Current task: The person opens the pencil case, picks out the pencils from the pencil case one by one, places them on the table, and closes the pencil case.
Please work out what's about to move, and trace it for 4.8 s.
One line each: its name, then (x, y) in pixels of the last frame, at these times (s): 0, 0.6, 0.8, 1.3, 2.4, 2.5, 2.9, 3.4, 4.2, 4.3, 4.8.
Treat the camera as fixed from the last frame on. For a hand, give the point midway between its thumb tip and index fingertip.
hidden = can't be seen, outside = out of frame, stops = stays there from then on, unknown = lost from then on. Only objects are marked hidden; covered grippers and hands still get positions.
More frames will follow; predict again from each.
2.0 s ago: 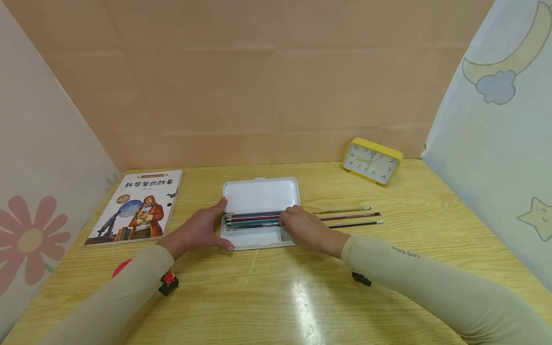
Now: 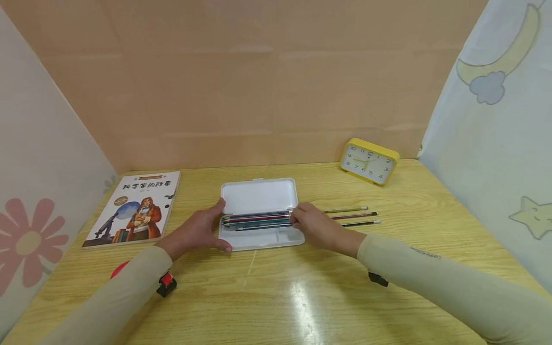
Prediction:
dark blue and silver striped pencil: (265, 226) (301, 230) (314, 231) (341, 230) stops
right hand: (298, 226) (329, 232) (342, 233) (364, 233) (372, 233) (371, 233) (372, 234) (366, 228) (311, 223) (307, 222) (295, 222)

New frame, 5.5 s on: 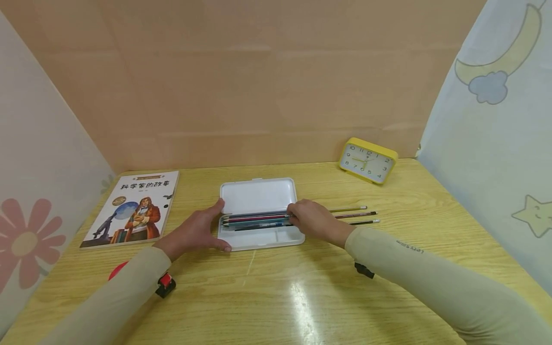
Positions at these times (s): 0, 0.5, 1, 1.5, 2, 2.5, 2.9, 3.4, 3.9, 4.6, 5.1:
teal blue pencil: hidden hidden (264, 217) (277, 219) (300, 223) (330, 235) (342, 238) (350, 239) (351, 239) (350, 238) (342, 240)
right hand: (293, 222) (293, 221) (297, 219) (312, 219) (335, 223) (363, 235) (378, 238) (388, 239) (387, 238) (388, 237) (369, 229)

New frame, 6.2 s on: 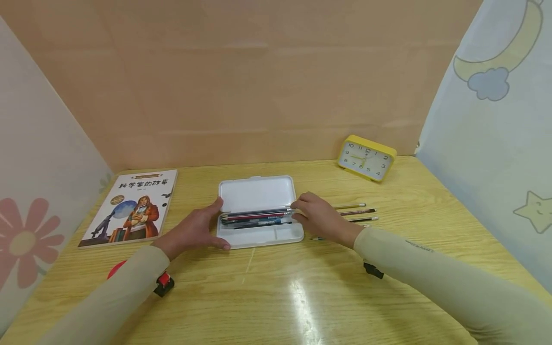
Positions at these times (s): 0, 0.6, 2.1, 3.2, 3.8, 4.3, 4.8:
red striped pencil: (256, 217) (255, 217) (262, 217) (300, 238) (331, 246) (341, 247) (352, 245)
right hand: (296, 215) (290, 217) (302, 218) (338, 238) (367, 245) (380, 246) (388, 243)

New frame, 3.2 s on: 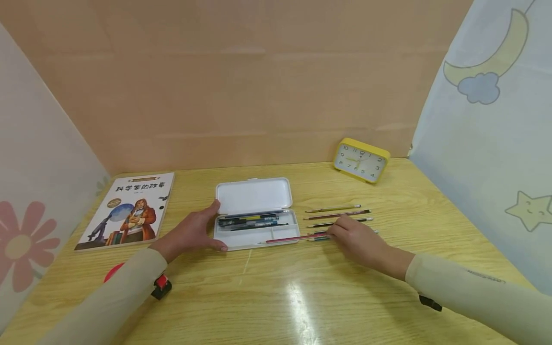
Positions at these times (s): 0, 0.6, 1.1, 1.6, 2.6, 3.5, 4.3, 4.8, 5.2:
red striped pencil: (295, 238) (324, 245) (335, 245) (345, 243) (347, 242) (329, 240) stops
right hand: (333, 238) (361, 245) (374, 245) (382, 242) (384, 243) (354, 234) (296, 216) (288, 216) (289, 215)

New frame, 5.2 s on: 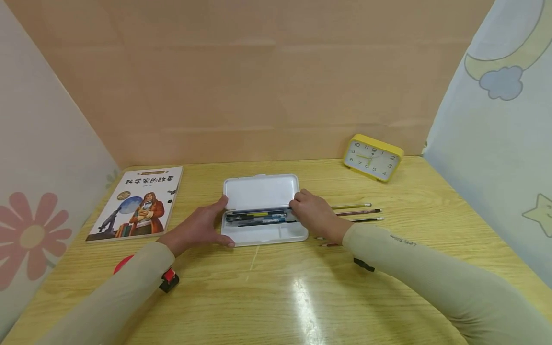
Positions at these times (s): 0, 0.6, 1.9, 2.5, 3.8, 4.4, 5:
navy striped pencil: (262, 210) (265, 209) (348, 242) (356, 249) stops
right hand: (297, 213) (305, 211) (389, 243) (399, 250) (366, 215) (307, 173) (305, 177)

